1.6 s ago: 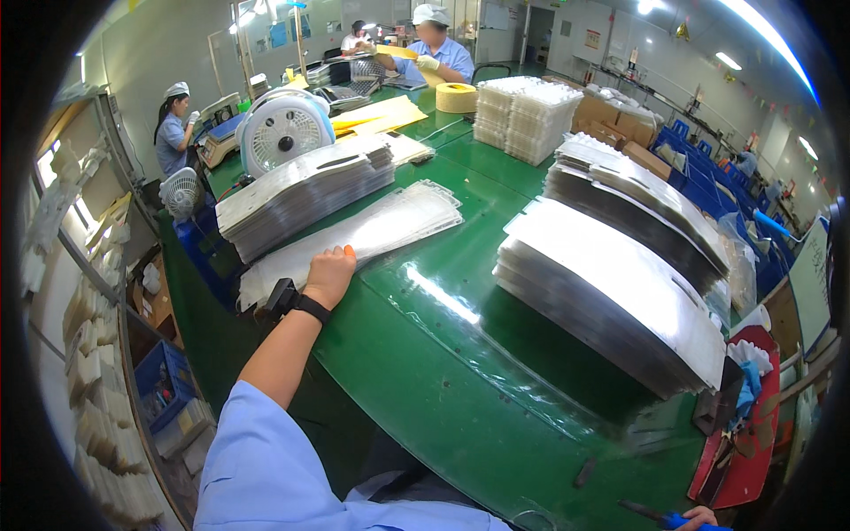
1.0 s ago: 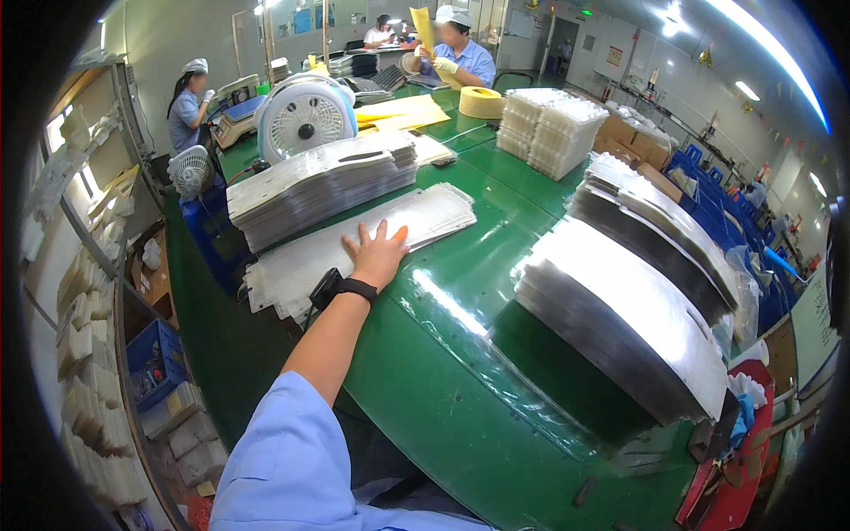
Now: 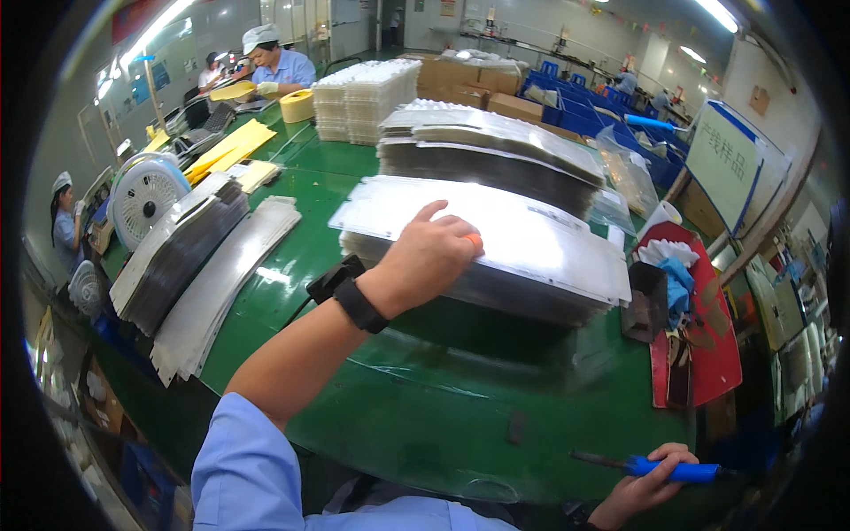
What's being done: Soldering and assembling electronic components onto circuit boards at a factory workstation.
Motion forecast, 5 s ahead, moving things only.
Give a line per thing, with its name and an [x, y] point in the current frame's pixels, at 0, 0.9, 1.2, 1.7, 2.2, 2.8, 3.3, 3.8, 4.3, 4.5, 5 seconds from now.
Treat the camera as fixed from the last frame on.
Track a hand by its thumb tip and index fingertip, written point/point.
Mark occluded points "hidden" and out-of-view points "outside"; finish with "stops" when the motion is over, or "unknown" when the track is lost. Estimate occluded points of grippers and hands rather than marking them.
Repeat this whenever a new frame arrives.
blue soldering iron: [653, 467] [650, 463] [614, 428] [588, 408] [634, 423] [644, 433] [647, 440] [647, 449] [655, 440] [633, 429] [588, 411]
clear keyboard circuit membrane: [485, 232] [401, 395] [393, 408] [394, 410] [394, 407] [377, 404] [373, 364] stops
clear keyboard circuit membrane: hidden [481, 216] [481, 216] [481, 216] [481, 216] [481, 216] [481, 216] [481, 222] [401, 398] [392, 415] [387, 411]
left hand: [476, 270]/[474, 246] [386, 423]/[402, 404] [419, 468]/[405, 427] [422, 469]/[408, 428] [497, 460]/[514, 423] [478, 468]/[488, 429] [493, 370]/[491, 319] [460, 243]/[458, 228] [376, 425]/[391, 407] [379, 441]/[390, 428] [381, 447]/[382, 430]
right hand: [677, 452]/[670, 453] [678, 447]/[672, 453] [642, 407]/[643, 413] [600, 384]/[607, 391] [660, 400]/[658, 407] [674, 414]/[670, 420] [676, 421]/[673, 425] [678, 429]/[675, 433] [682, 419]/[676, 425] [663, 407]/[660, 414] [602, 390]/[612, 394]

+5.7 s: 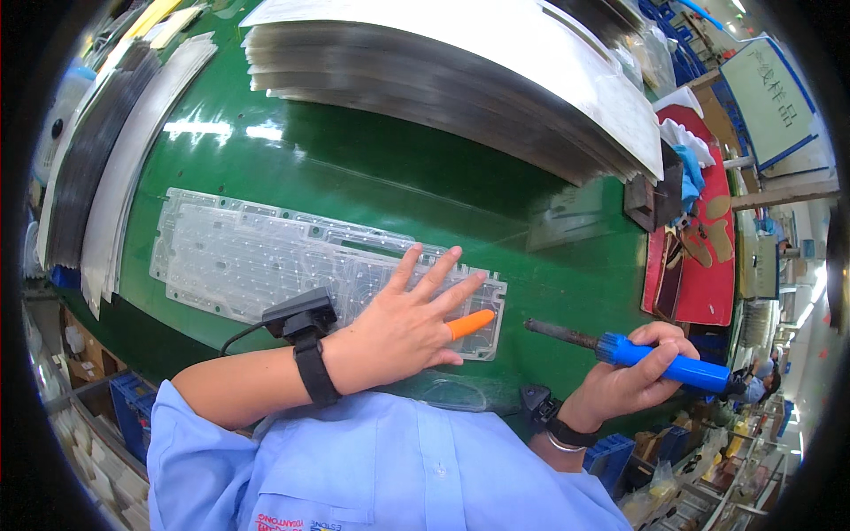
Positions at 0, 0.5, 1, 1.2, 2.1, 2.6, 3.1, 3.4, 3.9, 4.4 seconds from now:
blue soldering iron: [635, 354] [633, 358] [633, 360] [633, 359] [637, 373] [637, 358] [669, 368] [681, 377] [625, 351] [600, 320]
clear keyboard circuit membrane: [327, 279] [330, 276] [306, 277] stops
clear keyboard circuit membrane: [471, 27] [471, 27] [471, 27] [471, 27] [458, 30] [331, 281] [333, 288] [394, 246] [326, 295] [325, 293]
left hand: [458, 364]/[484, 318] [460, 359]/[484, 320] [403, 363]/[426, 314] [428, 271]/[454, 203] [407, 64]/[420, 31] [292, 316]/[299, 297] [290, 304]/[293, 284] [254, 285]/[255, 259] [303, 339]/[299, 315] [345, 388]/[315, 324]
right hand: [675, 340]/[666, 344] [671, 345]/[664, 348] [669, 347]/[662, 350] [667, 346]/[660, 349] [670, 361]/[661, 363] [674, 343]/[666, 345] [728, 374]/[704, 366] [735, 387]/[715, 375] [673, 343]/[663, 340] [625, 297]/[627, 300]

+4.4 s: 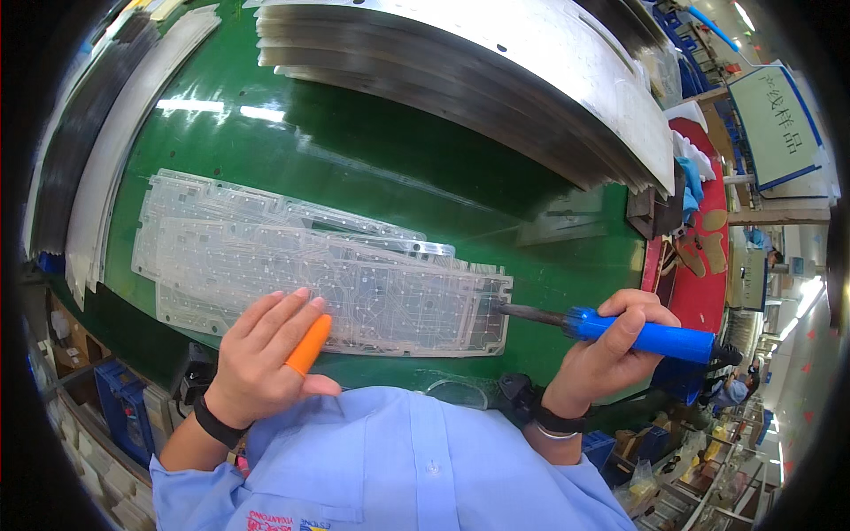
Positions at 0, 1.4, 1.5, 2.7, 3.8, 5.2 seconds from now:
blue soldering iron: [611, 329] [632, 372] [632, 371] [642, 375] [612, 340] [632, 371]
clear keyboard circuit membrane: [327, 289] [296, 279] [295, 278] [353, 307] hidden hidden
clear keyboard circuit membrane: [491, 20] [491, 20] [491, 20] [408, 200] [318, 284] [301, 272]
left hand: [349, 390]/[316, 323] [414, 360]/[433, 312] [414, 360]/[435, 312] [310, 215]/[332, 186] [336, 369]/[303, 312] [420, 362]/[447, 319]
right hand: [638, 309]/[636, 311] [666, 361]/[657, 364] [666, 361]/[657, 364] [672, 364]/[662, 367] [633, 321]/[629, 323] [667, 363]/[653, 363]

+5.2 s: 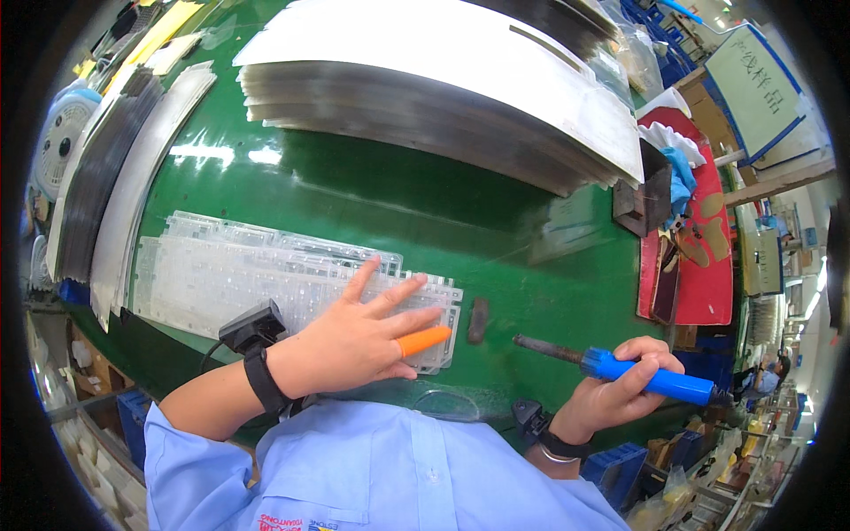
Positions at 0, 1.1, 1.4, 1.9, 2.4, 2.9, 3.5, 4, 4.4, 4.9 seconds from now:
blue soldering iron: [620, 370] [627, 387] [631, 383] [613, 361] [581, 339] [611, 354] [622, 368] [620, 371] [628, 383] [633, 377]
clear keyboard circuit membrane: [445, 46] [437, 59] [421, 113] [312, 309] [299, 303] [293, 296] [303, 292] [300, 314] stops
clear keyboard circuit membrane: hidden hidden hidden [440, 42] [440, 42] [440, 42] [440, 42] [440, 42] [438, 60] [352, 243]
left hand: [410, 376]/[434, 334] [399, 77]/[402, 64] [330, 120]/[343, 91] [279, 338]/[284, 322] [307, 374]/[284, 326] [450, 376]/[470, 325] [446, 375]/[457, 333] [420, 221]/[446, 136] [401, 85]/[393, 62] [283, 263]/[289, 239]
right hand: [656, 358]/[645, 361] [650, 371]/[644, 375] [655, 368]/[648, 371] [645, 343]/[640, 347] [591, 316]/[603, 317] [643, 330]/[636, 339] [652, 349]/[647, 356] [655, 355]/[643, 359] [657, 371]/[648, 371] [664, 359]/[655, 368]

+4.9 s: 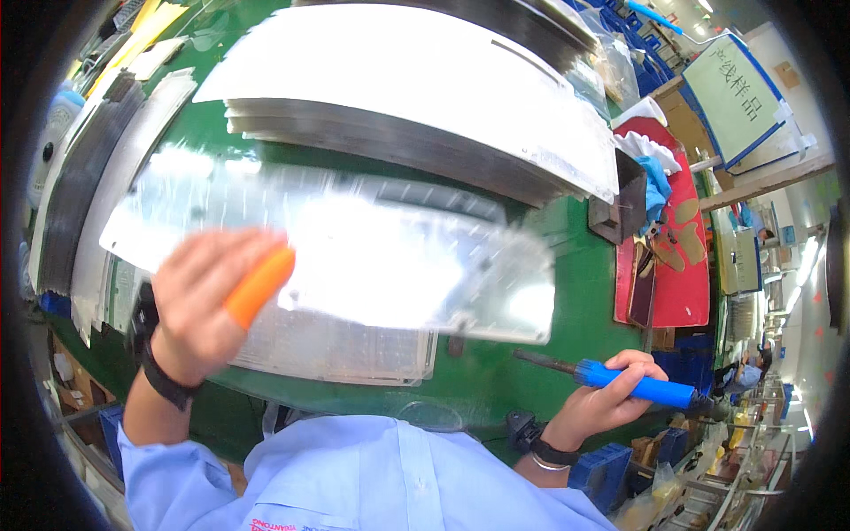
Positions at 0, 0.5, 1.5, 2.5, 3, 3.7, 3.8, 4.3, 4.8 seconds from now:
blue soldering iron: [614, 380] [567, 359] [603, 382] [599, 404] [603, 414] [606, 417] [609, 417] [580, 378] [565, 358]
clear keyboard circuit membrane: [339, 259] [293, 320] [300, 313] [327, 335] [327, 335] [327, 335] [327, 335] hidden hidden
clear keyboard circuit membrane: hidden [427, 72] [427, 72] [427, 72] [418, 96] [455, 103] [389, 225] [304, 327] [308, 327]
left hand: [269, 278]/[275, 254] [261, 353]/[256, 335] [443, 391]/[453, 346] [326, 236]/[342, 158] [360, 96]/[369, 74] [319, 115]/[334, 88] [276, 231]/[290, 202] [291, 376]/[278, 341] [306, 383]/[285, 336]
right hand: [643, 362]/[635, 370] [598, 342]/[602, 340] [642, 370]/[635, 370] [625, 397]/[623, 393] [624, 405]/[622, 401] [627, 408]/[625, 405] [639, 410]/[633, 407] [617, 370]/[617, 364] [598, 340]/[600, 340]

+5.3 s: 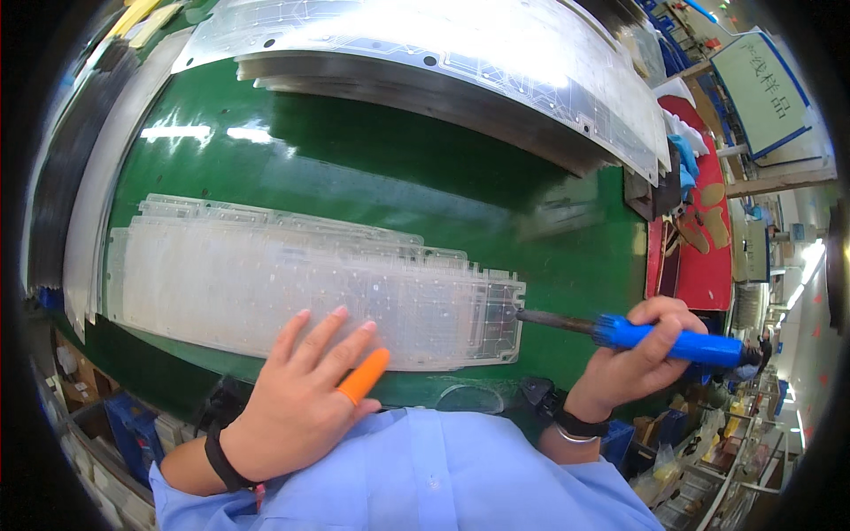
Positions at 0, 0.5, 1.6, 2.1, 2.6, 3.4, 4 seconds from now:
blue soldering iron: [635, 336] [648, 376] [647, 396] [670, 407] [664, 396] [653, 406] [646, 363]
clear keyboard circuit membrane: [325, 299] [320, 286] [353, 346] [330, 361] [288, 294] [357, 325] hidden
clear keyboard circuit membrane: [432, 33] [432, 33] [432, 33] [432, 33] [432, 33] [413, 215] [323, 293]
left hand: [365, 406]/[369, 359] [475, 365]/[497, 317] [280, 425]/[293, 346] [254, 403]/[261, 368] [181, 329]/[190, 287] [295, 213]/[317, 183] [267, 329]/[282, 303]
right hand: [668, 313]/[662, 315] [687, 368]/[675, 368] [685, 392]/[675, 392] [708, 410]/[693, 407] [699, 398]/[690, 394] [690, 409]/[680, 405] [688, 356]/[680, 348]

